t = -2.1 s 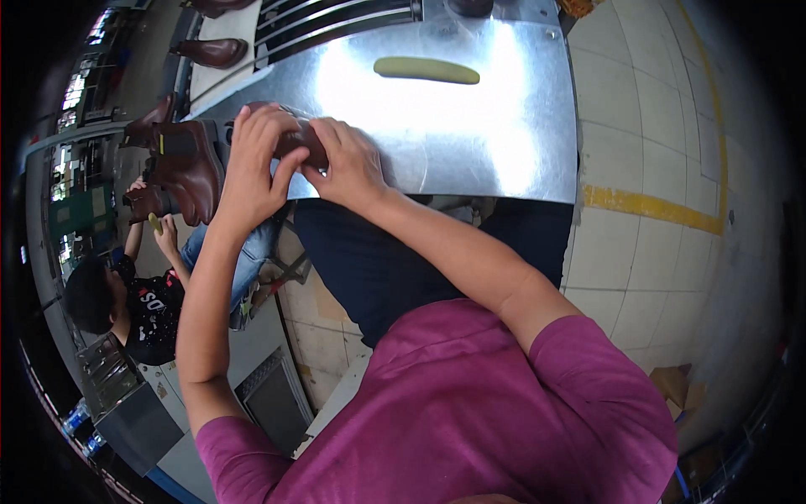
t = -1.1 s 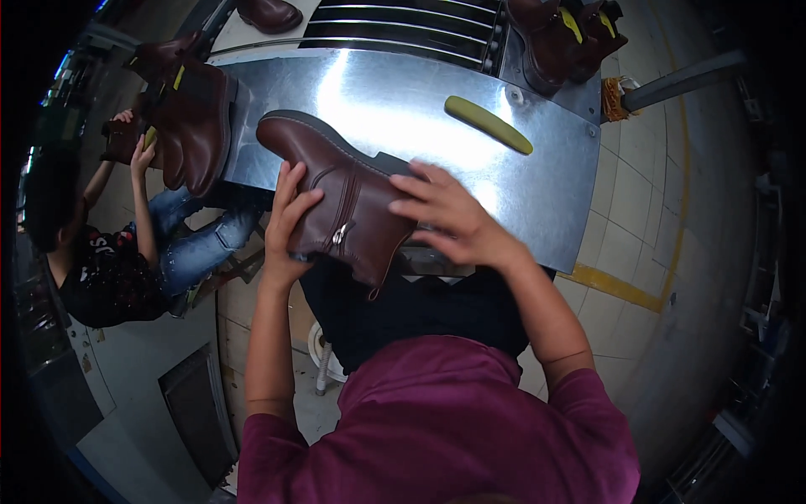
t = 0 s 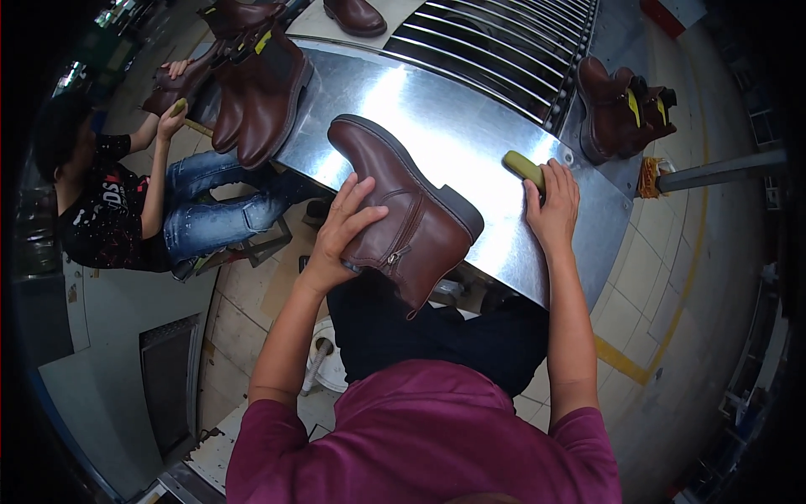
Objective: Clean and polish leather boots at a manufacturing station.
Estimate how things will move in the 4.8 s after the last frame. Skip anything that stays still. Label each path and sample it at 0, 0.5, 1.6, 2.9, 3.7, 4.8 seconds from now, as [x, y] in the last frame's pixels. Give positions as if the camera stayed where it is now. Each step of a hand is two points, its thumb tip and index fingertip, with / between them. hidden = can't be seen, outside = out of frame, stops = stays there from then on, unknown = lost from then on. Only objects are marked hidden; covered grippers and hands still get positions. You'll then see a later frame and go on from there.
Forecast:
brown leather ankle boot: [405, 214] [421, 210] [396, 291] [400, 215] [428, 203] [436, 173]
yellow-green polishing stick: [531, 174] [525, 168] [487, 200] [508, 136] [482, 140] [560, 291]
left hand: [388, 247]/[386, 208] [400, 232]/[412, 194] [365, 284]/[371, 269] [398, 239]/[374, 194] [446, 203]/[427, 168] [367, 81]/[394, 68]
right hand: [531, 185]/[544, 167] [521, 178]/[538, 162] [464, 179]/[458, 180] [507, 107]/[495, 125] [502, 97]/[492, 118] [570, 264]/[563, 255]

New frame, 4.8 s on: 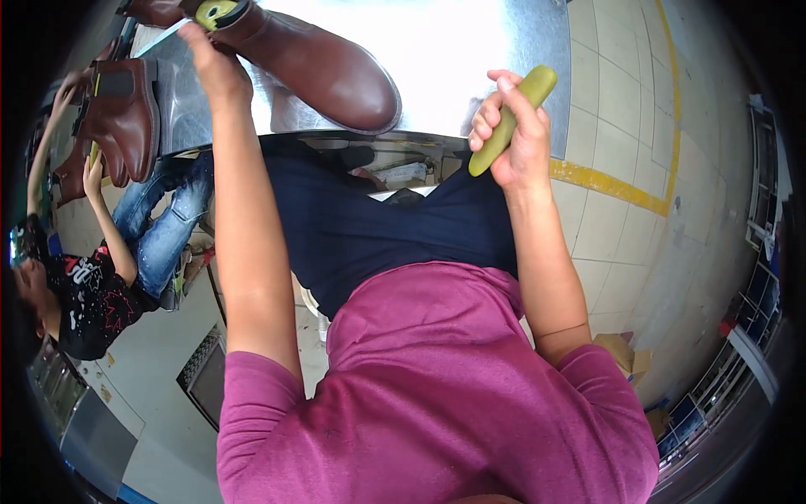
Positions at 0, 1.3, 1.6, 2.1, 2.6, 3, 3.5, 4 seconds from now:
brown leather ankle boot: [309, 66] [182, 413] outside outside hidden hidden hidden hidden
yellow-green polishing stick: [513, 121] outside outside outside outside outside outside outside
brown leather ankle boot: [123, 116] [123, 116] [123, 116] [123, 116] [123, 116] [123, 116] [211, 60] [287, 65]
left hand: [177, 40]/[212, 10] [187, 424]/[181, 418] outside outside outside [128, 126]/[106, 136] [225, 76]/[200, 68] [307, 76]/[268, 37]
right hand: [506, 81]/[495, 77] outside outside outside outside outside outside [438, 9]/outside

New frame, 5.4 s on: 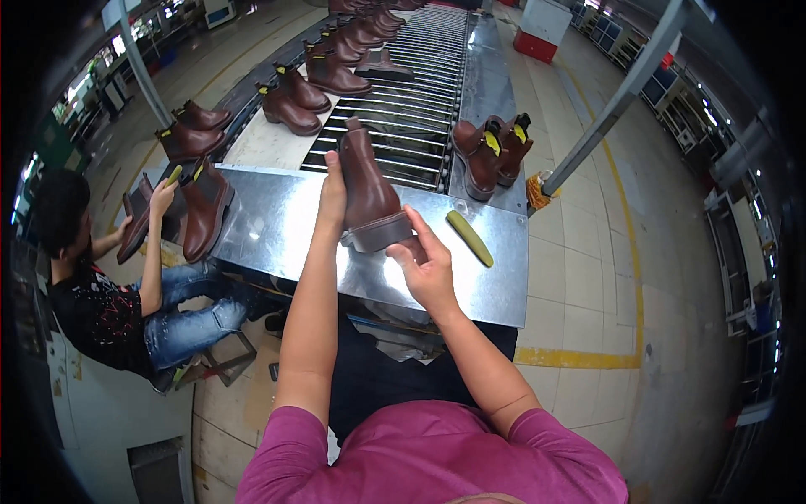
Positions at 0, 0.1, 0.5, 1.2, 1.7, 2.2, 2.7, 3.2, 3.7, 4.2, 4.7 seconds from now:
brown leather ankle boot: [370, 189] [358, 190] [352, 193] [354, 194] [363, 203] [351, 186] [342, 185] [342, 187] [330, 227] [344, 275] [352, 309]
left hand: [326, 154]/[364, 161] [317, 156]/[357, 162] [310, 158]/[355, 162] [314, 162]/[356, 168] [328, 165]/[363, 178] [321, 158]/[356, 174] [329, 163]/[345, 172] [334, 170]/[347, 174] [306, 199]/[328, 192] [311, 240]/[335, 224] [335, 298]/[347, 285]
right hand: [387, 250]/[407, 206] [377, 253]/[397, 206] [363, 257]/[383, 210] [369, 259]/[389, 214] [393, 263]/[408, 219] [369, 246]/[389, 205] [356, 243]/[378, 199] [353, 248]/[377, 202] [357, 283]/[373, 232] [376, 318]/[386, 271] [382, 370]/[384, 319]

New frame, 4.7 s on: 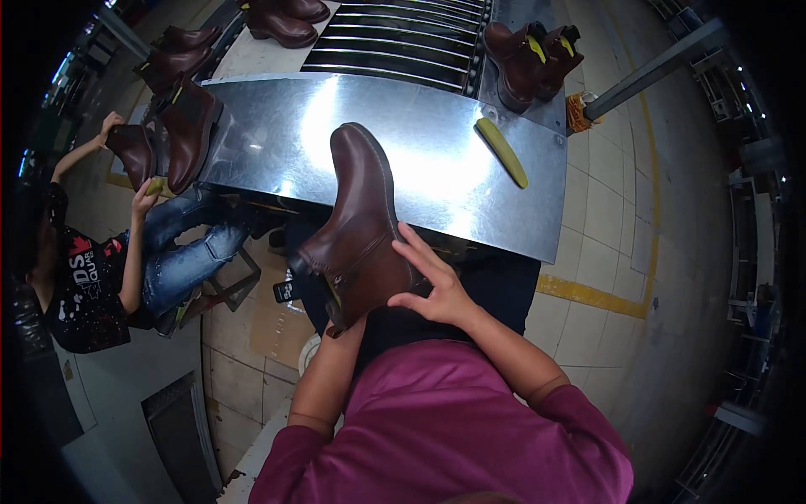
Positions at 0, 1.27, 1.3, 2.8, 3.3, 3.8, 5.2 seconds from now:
yellow-green polishing stick: [501, 152] [501, 152] [501, 152] [467, 121] [389, 110] [378, 106] [373, 93]
brown leather ankle boot: [356, 233] [325, 175] [321, 178] [313, 218] [313, 229] [343, 239] [343, 195]
left hand: [336, 217]/[352, 199] [304, 213]/[320, 165] [292, 209]/[314, 165] [317, 250]/[289, 219] [328, 257]/[291, 214] [322, 254]/[317, 222] [327, 213]/[314, 189]
right hand: [391, 304]/[396, 242] [413, 194]/[430, 133] [404, 211]/[421, 150] [459, 137]/[468, 120] [379, 91]/[368, 96] [365, 105]/[361, 106] [349, 106]/[353, 99]

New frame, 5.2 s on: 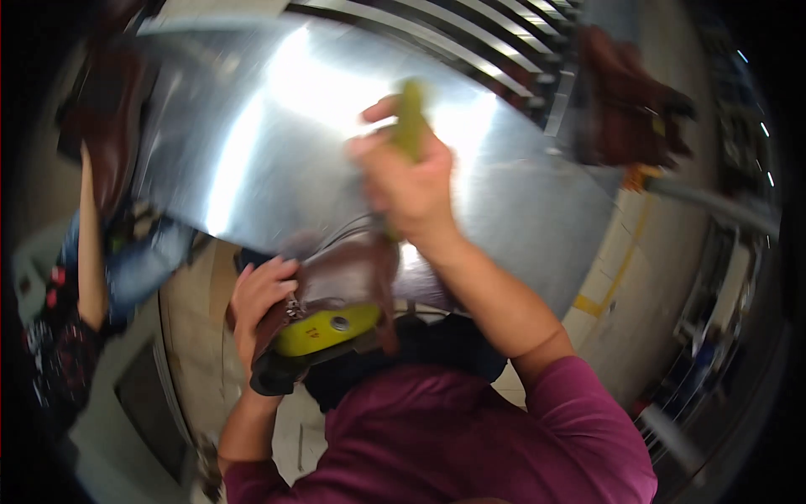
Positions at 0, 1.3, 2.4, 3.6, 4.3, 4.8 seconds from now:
yellow-green polishing stick: [405, 151] [542, 225] stops
brown leather ankle boot: [334, 296] [309, 263] [310, 335] [336, 336] outside outside
left hand: [314, 323]/[291, 288] [337, 314]/[298, 289] [290, 386]/[270, 343] [325, 370]/[283, 349] outside outside
right hand: [351, 150]/[357, 125] [366, 328]/[354, 303] [407, 234]/[390, 187] [395, 329]/[391, 238] [394, 196]/[381, 173] [379, 194]/[365, 175]

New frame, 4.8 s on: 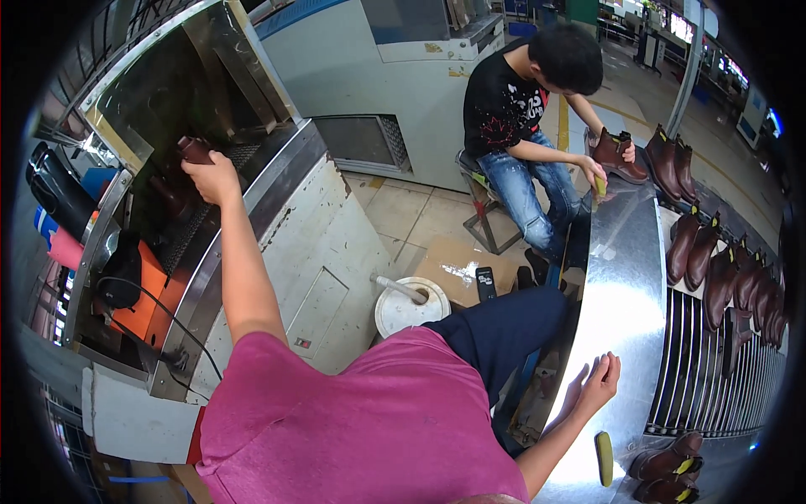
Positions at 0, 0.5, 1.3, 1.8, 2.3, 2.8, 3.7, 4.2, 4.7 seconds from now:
brown leather ankle boot: [681, 246] [681, 246] [670, 238] [633, 210] [648, 212] stops
brown leather ankle boot: [703, 252] [703, 252] [703, 252] [703, 252] [700, 259] [683, 264] [641, 244] stops
brown leather ankle boot: [719, 287] [719, 287] [719, 287] [719, 287] [719, 287] [719, 287] [709, 294] [684, 291] [632, 276]
left hand: [211, 151]/[185, 160] [292, 88]/[266, 93] [682, 241]/[673, 224] [631, 214]/[627, 198] [638, 225]/[631, 200] [645, 219]/[635, 201] stops
right hand: [606, 362]/[610, 355] [600, 355]/[604, 350] [597, 365]/[618, 372] [603, 372]/[620, 376] [698, 259]/[711, 266] [685, 253]/[698, 263] [710, 285]/[723, 289] [690, 283]/[699, 291] [630, 264]/[655, 285]

